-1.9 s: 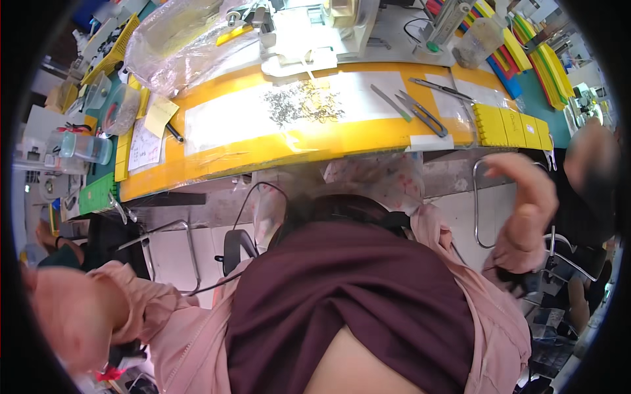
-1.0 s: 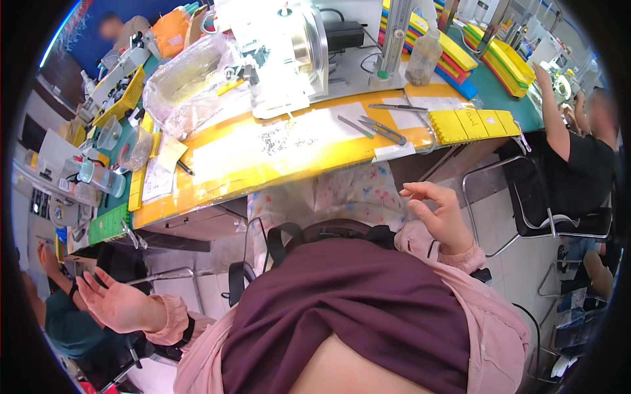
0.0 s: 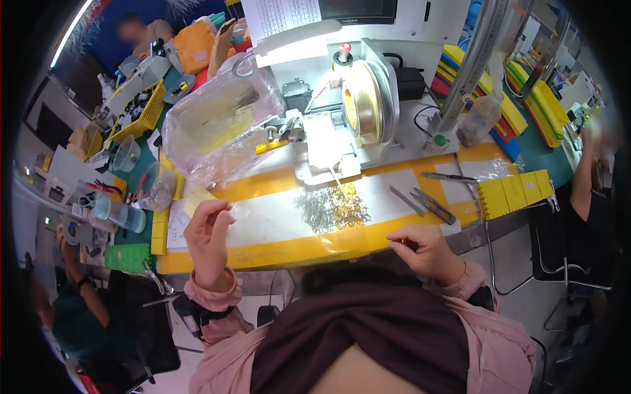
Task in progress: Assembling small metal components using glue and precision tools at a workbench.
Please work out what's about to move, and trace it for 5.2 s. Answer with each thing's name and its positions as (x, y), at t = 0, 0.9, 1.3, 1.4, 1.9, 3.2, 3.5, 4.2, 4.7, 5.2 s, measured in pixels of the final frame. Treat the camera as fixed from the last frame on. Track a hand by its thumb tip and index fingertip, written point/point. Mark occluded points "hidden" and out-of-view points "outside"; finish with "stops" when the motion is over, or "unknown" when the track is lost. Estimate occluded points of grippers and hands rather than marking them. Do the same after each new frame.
tiny metal component: hidden hidden hidden hidden (357, 211) (304, 123) (302, 125) (303, 123) hidden hidden
left hand: (227, 215)/(227, 206) (217, 171)/(235, 182) (229, 170)/(244, 179) (234, 171)/(247, 179) (344, 212)/(336, 207) (266, 159)/(255, 129) (266, 165)/(253, 133) (286, 175)/(268, 140) (275, 164)/(270, 138) (336, 160)/(336, 129)
right hand: (394, 243)/(394, 237) (377, 208)/(378, 206) (372, 207)/(374, 204) (372, 207)/(375, 204) (364, 212)/(366, 205) (310, 118)/(310, 124) (306, 117)/(305, 121) (316, 123)/(305, 123) (294, 185)/(289, 155) (340, 280)/(322, 267)

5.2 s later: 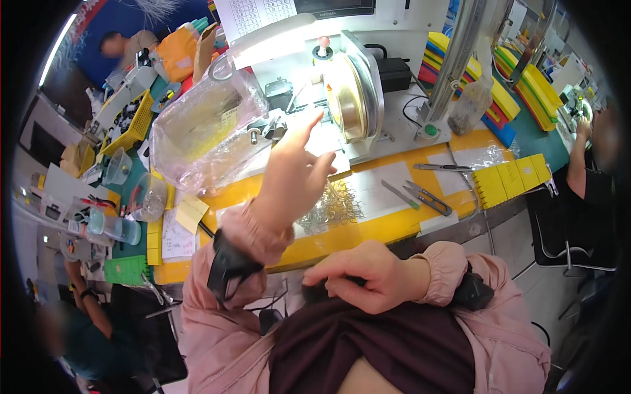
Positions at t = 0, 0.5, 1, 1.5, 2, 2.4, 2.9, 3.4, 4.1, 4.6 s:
left hand: (323, 157)/(320, 125) (257, 134)/(250, 136) (241, 127)/(239, 136) (250, 138)/(256, 134) (256, 103)/(274, 100) (269, 110)/(281, 109) (265, 137)/(264, 142) (257, 119)/(263, 118) (255, 103)/(261, 108) (281, 143)/(278, 145)
right hand: (333, 282)/(313, 271) (336, 284)/(325, 280) (337, 282)/(321, 273) (329, 271)/(310, 254) (299, 169)/(300, 127) (301, 170)/(307, 154) (297, 139)/(287, 137) (295, 114)/(293, 114) (326, 180)/(318, 170) (338, 191)/(321, 173)

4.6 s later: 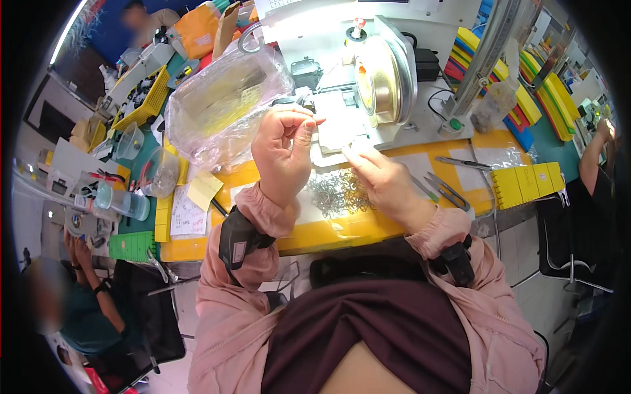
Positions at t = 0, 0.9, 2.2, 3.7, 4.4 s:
thin wooden stick: (351, 156) (396, 156) (351, 166) stops
left hand: (309, 123)/(306, 124) (309, 129)/(305, 129) (309, 131)/(307, 132) (284, 127)/(283, 130) (281, 121)/(279, 116)
right hand: (360, 177)/(344, 157) (390, 160)/(385, 149) (366, 191)/(363, 178) (357, 199)/(358, 187) (459, 201)/(460, 193)

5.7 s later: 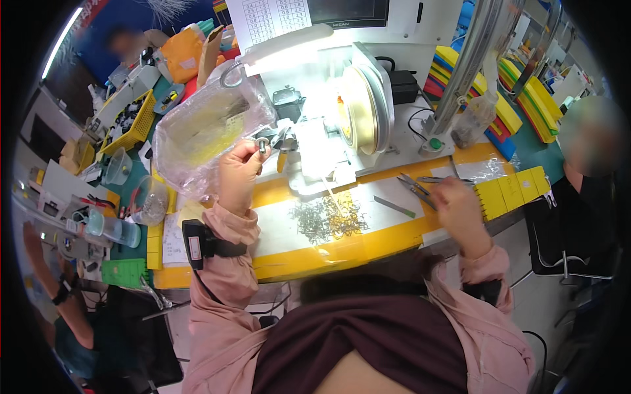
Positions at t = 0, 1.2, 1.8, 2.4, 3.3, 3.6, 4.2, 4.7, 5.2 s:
slim metal utility knife: (434, 180) (414, 195) (407, 213) (354, 198) (332, 164) (350, 208) (428, 193) hidden hidden
left hand: (268, 150)/(265, 158) (267, 150)/(269, 148) (243, 134)/(244, 141) (270, 135)/(269, 123) (287, 117)/(281, 120) (267, 110)/(263, 116) (158, 82)/(159, 86) (186, 115)/(183, 107) (192, 108)/(174, 89)
right hand: (438, 197)/(436, 191) (406, 198)/(411, 194) (386, 214)/(379, 204) (318, 186)/(325, 171) (306, 143)/(312, 134) (323, 182)/(325, 169) (420, 188)/(410, 184) (391, 188)/(375, 183) (307, 171)/(305, 167)

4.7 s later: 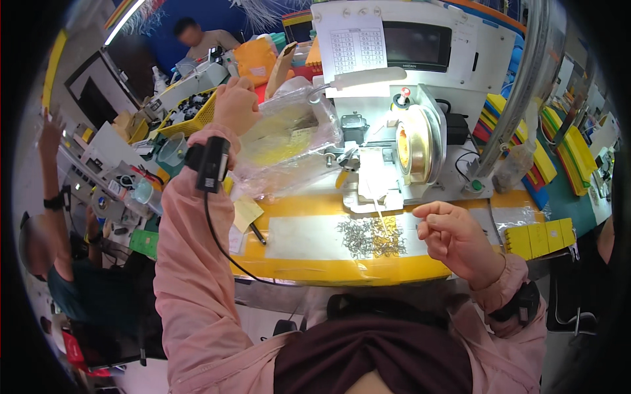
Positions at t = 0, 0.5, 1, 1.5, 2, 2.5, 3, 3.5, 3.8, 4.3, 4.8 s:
slim metal utility knife: hidden hidden hidden hidden (460, 222) (460, 222) (460, 222) (464, 220) (466, 219) (469, 217) (475, 222)
yellow-handled clamp lever: (341, 178) (341, 178) (341, 178) (335, 174) (327, 169) stops
tiny metal component: hidden hidden hidden (361, 146) (391, 200) (387, 200) (386, 197) (388, 201) stops
left hand: (257, 117)/(256, 109) (267, 113)/(254, 91) (325, 140)/(338, 162) (344, 144)/(331, 131) (373, 207)/(378, 196) (377, 205)/(390, 177) (380, 204)/(382, 198) (383, 205)/(384, 199) (385, 200)/(385, 197) (383, 199)/(382, 195) (384, 201)/(387, 198)
right hand: (433, 215)/(420, 209) (365, 188)/(363, 185) (367, 144)/(368, 152) (367, 142)/(372, 148) (398, 192)/(397, 204) (393, 192)/(390, 198) (395, 194)/(392, 202) (436, 211)/(435, 205) (468, 232)/(469, 225) (477, 223)/(476, 214) (463, 231)/(464, 227)

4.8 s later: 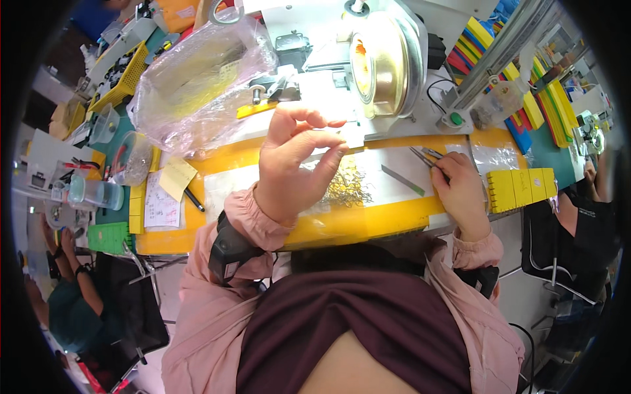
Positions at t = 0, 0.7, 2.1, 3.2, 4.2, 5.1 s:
dark thread snips: (430, 162) (371, 159) (430, 164) stops
white plastic glue bottle: hidden hidden hidden (385, 24) (387, 30) (569, 106)
tiny metal component: (346, 144) (346, 143) (304, 122) (320, 127) (326, 128) (310, 130)
left hand: (337, 143)/(341, 140) (338, 147)/(339, 142) (297, 121)/(294, 121) (316, 130)/(312, 124) (319, 131)/(316, 123) (304, 129)/(303, 127)
right hand: (437, 171)/(440, 167) (364, 165)/(366, 154) (523, 73)/(533, 70) (373, 40)/(364, 43) (369, 45)/(368, 57) (581, 108)/(570, 94)

